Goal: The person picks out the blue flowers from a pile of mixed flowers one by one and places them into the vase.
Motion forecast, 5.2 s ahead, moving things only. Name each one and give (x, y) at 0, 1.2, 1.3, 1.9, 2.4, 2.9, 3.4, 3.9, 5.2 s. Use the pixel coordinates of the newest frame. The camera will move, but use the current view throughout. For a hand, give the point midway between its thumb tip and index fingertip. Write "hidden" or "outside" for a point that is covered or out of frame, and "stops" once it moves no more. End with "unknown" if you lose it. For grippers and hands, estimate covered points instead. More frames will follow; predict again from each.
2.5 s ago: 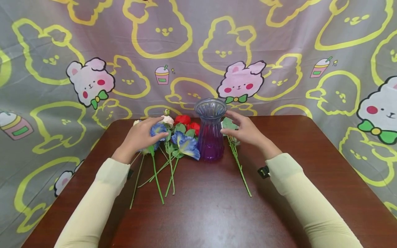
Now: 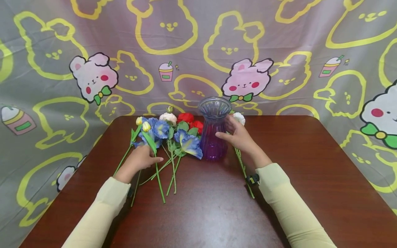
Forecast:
yellow tulip: (155, 153) (153, 153) (152, 153) (142, 144) (120, 140) (116, 146) (119, 152) stops
left hand: (155, 163) (153, 160) (153, 159) (142, 150) (119, 146) (113, 152) (114, 158) (116, 160) (137, 153)

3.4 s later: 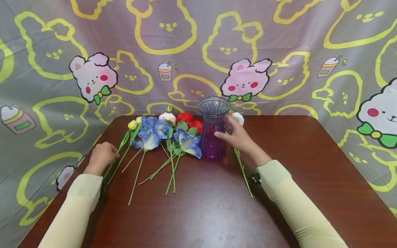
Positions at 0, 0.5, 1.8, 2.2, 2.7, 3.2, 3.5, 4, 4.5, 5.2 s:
left hand: (114, 157) (116, 160) (136, 153) (141, 163) (141, 171) stops

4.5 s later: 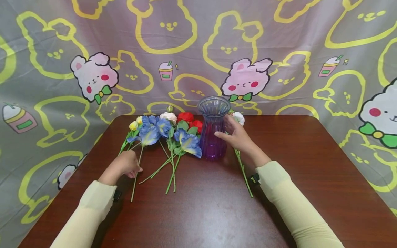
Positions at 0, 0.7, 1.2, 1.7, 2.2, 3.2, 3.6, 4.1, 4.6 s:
blue iris flower: (161, 125) (161, 125) (161, 125) (161, 125) (158, 127) (156, 123) (156, 121) (156, 117) (156, 111)
left hand: (139, 171) (139, 172) (137, 167) (131, 155) (129, 158) (129, 153) (129, 149) (129, 146) (133, 142)

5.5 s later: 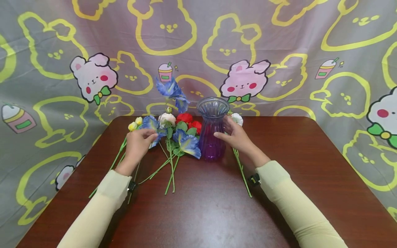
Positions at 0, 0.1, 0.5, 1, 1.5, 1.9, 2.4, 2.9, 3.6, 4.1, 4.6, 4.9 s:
blue iris flower: (172, 93) (175, 90) (179, 78) (188, 67) (205, 60) (222, 66) (228, 70) (234, 69) (246, 54) (262, 43) (262, 45) (254, 50)
left hand: (156, 133) (159, 132) (171, 126) (184, 121) (200, 121) (212, 126) (217, 129) (216, 131) (206, 125) (209, 126) stops
right hand: (217, 123) (217, 124) (219, 121) (231, 108) (223, 102) (218, 97) (220, 98) (223, 96) (233, 82) (244, 69) (243, 69) (237, 74)

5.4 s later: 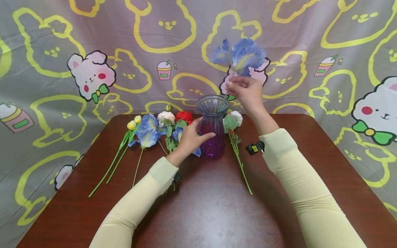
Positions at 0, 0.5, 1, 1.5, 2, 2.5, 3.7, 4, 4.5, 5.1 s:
blue iris flower: (238, 58) (231, 63) (225, 69) (220, 74) (219, 78) (219, 81) (214, 89) (210, 97) stops
right hand: (228, 81) (224, 85) (221, 91) (218, 95) (218, 95) (218, 94) (218, 98) (222, 101) (225, 103) (218, 115)

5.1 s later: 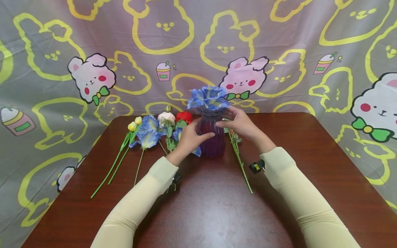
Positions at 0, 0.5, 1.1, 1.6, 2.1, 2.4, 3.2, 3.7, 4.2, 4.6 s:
left hand: (211, 125) (211, 126) (211, 126) (210, 125) (194, 123) (178, 128) (149, 147) (141, 165) (141, 169) (139, 170)

